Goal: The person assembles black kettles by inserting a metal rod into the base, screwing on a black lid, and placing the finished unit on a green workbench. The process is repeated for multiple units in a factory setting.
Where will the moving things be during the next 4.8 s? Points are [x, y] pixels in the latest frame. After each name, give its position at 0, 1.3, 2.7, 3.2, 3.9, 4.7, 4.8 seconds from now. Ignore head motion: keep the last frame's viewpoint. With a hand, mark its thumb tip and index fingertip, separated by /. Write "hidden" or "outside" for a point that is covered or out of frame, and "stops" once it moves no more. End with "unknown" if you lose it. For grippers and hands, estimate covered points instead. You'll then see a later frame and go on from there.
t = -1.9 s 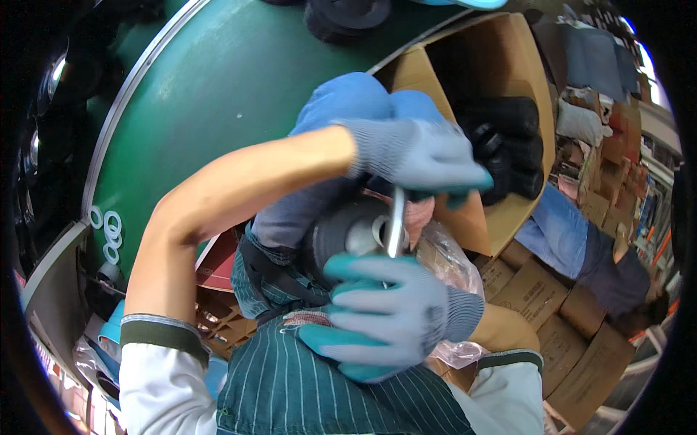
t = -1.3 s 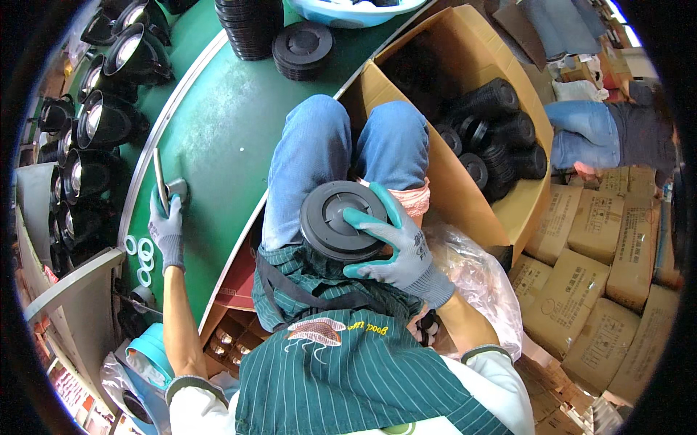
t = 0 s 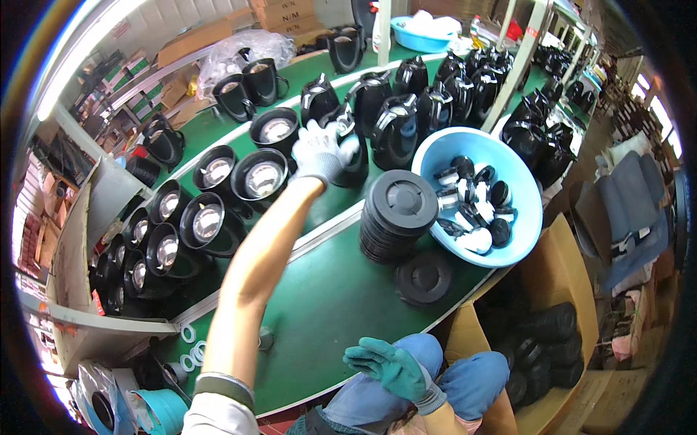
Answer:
black kettle: [261, 183] [338, 381] [318, 343] [289, 366] [317, 405] [342, 411] [342, 411]
round black lid: [423, 276] [423, 276] [423, 276] [352, 317] outside outside outside
left hand: [352, 142]/[333, 124] [267, 413]/[277, 400] [302, 369]/[303, 352] [278, 390]/[292, 375] [306, 400]/[316, 387] [304, 393]/[311, 378] [305, 392]/[310, 377]
right hand: [397, 349]/[360, 339] outside [396, 308]/[414, 277] [359, 342]/[338, 297] outside/[365, 427] outside outside

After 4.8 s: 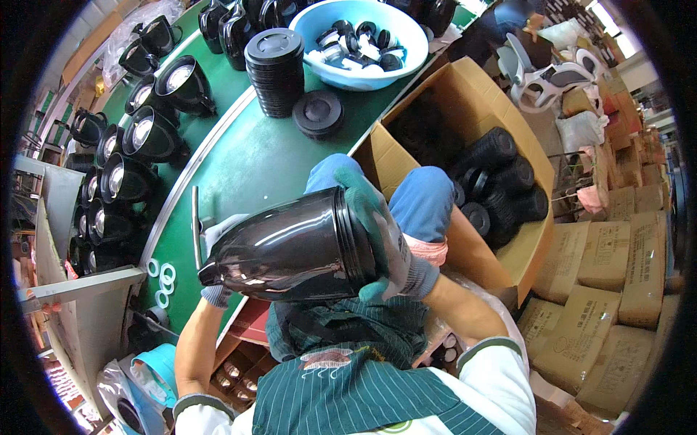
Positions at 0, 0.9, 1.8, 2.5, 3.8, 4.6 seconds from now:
metal T-handle wrench: [198, 226] [198, 226] [198, 226] [198, 226] [198, 226] [352, 229]
black kettle: [289, 250] [297, 238] [303, 217] [296, 237] [388, 244] [340, 288]
round black lid: [363, 239] [311, 231] hidden [363, 227] [405, 218] [345, 271]
left hand: [243, 234]/[245, 219] [246, 229]/[246, 206] [262, 178]/[264, 165] [247, 227]/[245, 209] [307, 265]/[314, 229] [333, 258]/[339, 216]
right hand: [356, 300]/[370, 196] [333, 226]/[343, 176] [379, 218]/[374, 149] [362, 256]/[354, 196] [413, 247]/[404, 186] [437, 198]/[396, 178]

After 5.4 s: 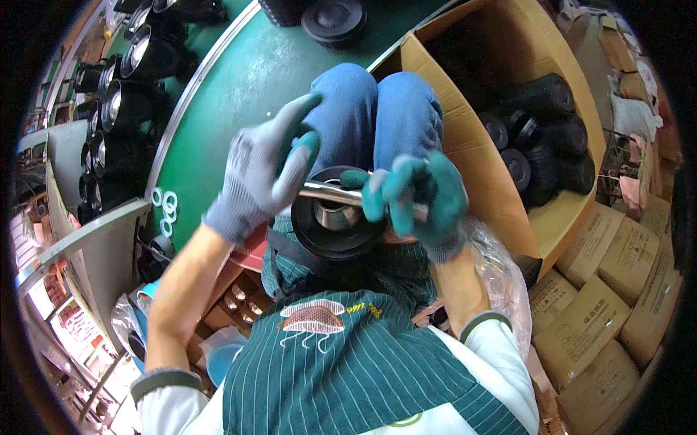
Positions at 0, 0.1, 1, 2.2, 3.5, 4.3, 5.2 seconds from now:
metal T-handle wrench: [338, 200] [342, 193] [358, 143] [370, 178] hidden [205, 147] [205, 147]
black kettle: [338, 226] [338, 226] [338, 226] [338, 226] [183, 45] outside outside
black kettle: outside outside outside outside outside outside [281, 114]
round black lid: [338, 215] [338, 215] [338, 215] [338, 215] outside hidden hidden
left hand: [311, 141]/[324, 95] [325, 121]/[352, 91] [349, 173]/[339, 133] [353, 227]/[346, 169] [155, 95]/[136, 80] outside [173, 180]/[165, 158]
right hand: [432, 171]/[380, 182] [435, 220]/[389, 240] [336, 281]/[286, 240] [424, 165]/[407, 175] [334, 45]/[293, 49] [339, 88]/[300, 99] [265, 178]/[247, 150]

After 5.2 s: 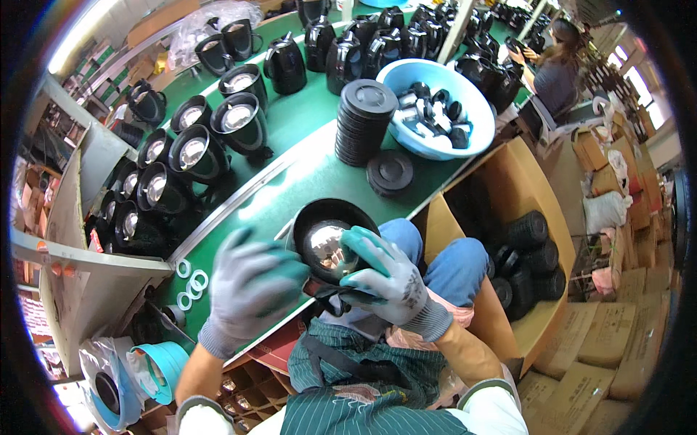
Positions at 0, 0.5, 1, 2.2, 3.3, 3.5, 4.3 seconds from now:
black kettle: [332, 245] [305, 288] [311, 278] [340, 282] [340, 295] [354, 300] [346, 291]
round black lid: [390, 171] [390, 171] [384, 169] [419, 275] [425, 300] [428, 296] [431, 299]
left hand: [290, 287]/[301, 271] [305, 293]/[317, 271] [308, 280]/[311, 256] [327, 287]/[317, 265] [303, 263]/[317, 256] [333, 292]/[334, 270] [298, 269]/[320, 256]
right hand: [351, 300]/[348, 279] [365, 327]/[359, 298] [368, 189]/[390, 151] [427, 297]/[418, 262] [424, 326]/[443, 255] [418, 283]/[408, 257] [422, 347]/[452, 271]

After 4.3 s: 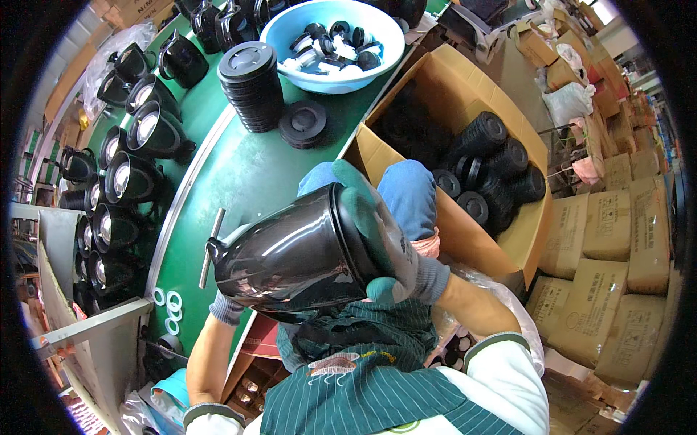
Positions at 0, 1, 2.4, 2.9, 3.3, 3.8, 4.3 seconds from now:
metal T-handle wrench: [211, 248] [211, 248] [387, 232] [334, 240] [329, 244] [338, 308] [379, 261]
black kettle: [294, 256] [397, 258] [349, 295] stops
round black lid: [359, 237] hidden [348, 282] stops
left hand: [234, 250]/[256, 229] [349, 343]/[351, 243] [355, 253]/[344, 243] [354, 218]/[373, 215] [396, 215]/[414, 208] [348, 265]/[323, 254] [363, 276]/[315, 245]
right hand: [363, 297]/[359, 197] [431, 218]/[404, 201] [395, 215]/[366, 217] [378, 346]/[390, 325] [328, 365]/[317, 344] [427, 230]/[377, 218] [369, 195]/[338, 190]

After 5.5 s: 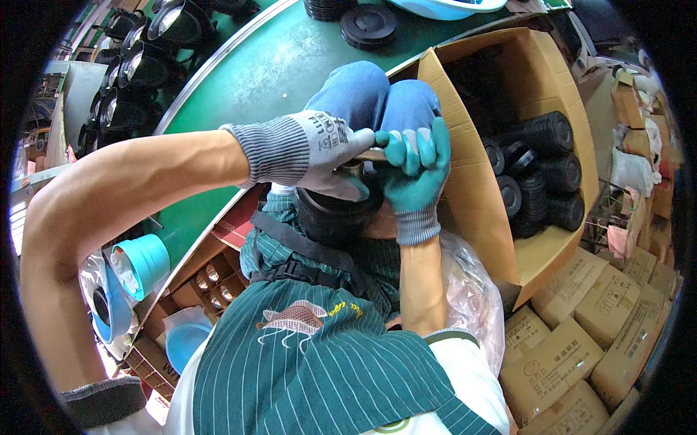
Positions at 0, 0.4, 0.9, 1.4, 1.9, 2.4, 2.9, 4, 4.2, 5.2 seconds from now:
metal T-handle wrench: [368, 156] [377, 167] [380, 182] [359, 176] [373, 188] [357, 103] [216, 111] [219, 126] stops
black kettle: [335, 209] [335, 209] [335, 209] [335, 209] [335, 209] [335, 209] [327, 215] outside outside outside
black kettle: outside outside outside outside outside outside outside outside outside [241, 19]
round black lid: [338, 190] [338, 190] [338, 190] [338, 190] [338, 190] [338, 190] [318, 212] hidden hidden hidden
left hand: [358, 193]/[366, 144] [353, 204]/[377, 157] [339, 196]/[393, 156] [374, 147]/[356, 132] [394, 152]/[385, 142] [328, 87]/[337, 85] [222, 117]/[206, 109] outside outside [183, 59]/[191, 25]
right hand: [448, 126]/[438, 165] [453, 143]/[442, 184] [456, 202]/[450, 179] [391, 252]/[405, 234] [346, 257]/[360, 248] [378, 223]/[439, 136] [337, 257]/[318, 220] [347, 92]/[319, 92] [352, 99]/[322, 94] [256, 48]/[230, 1]

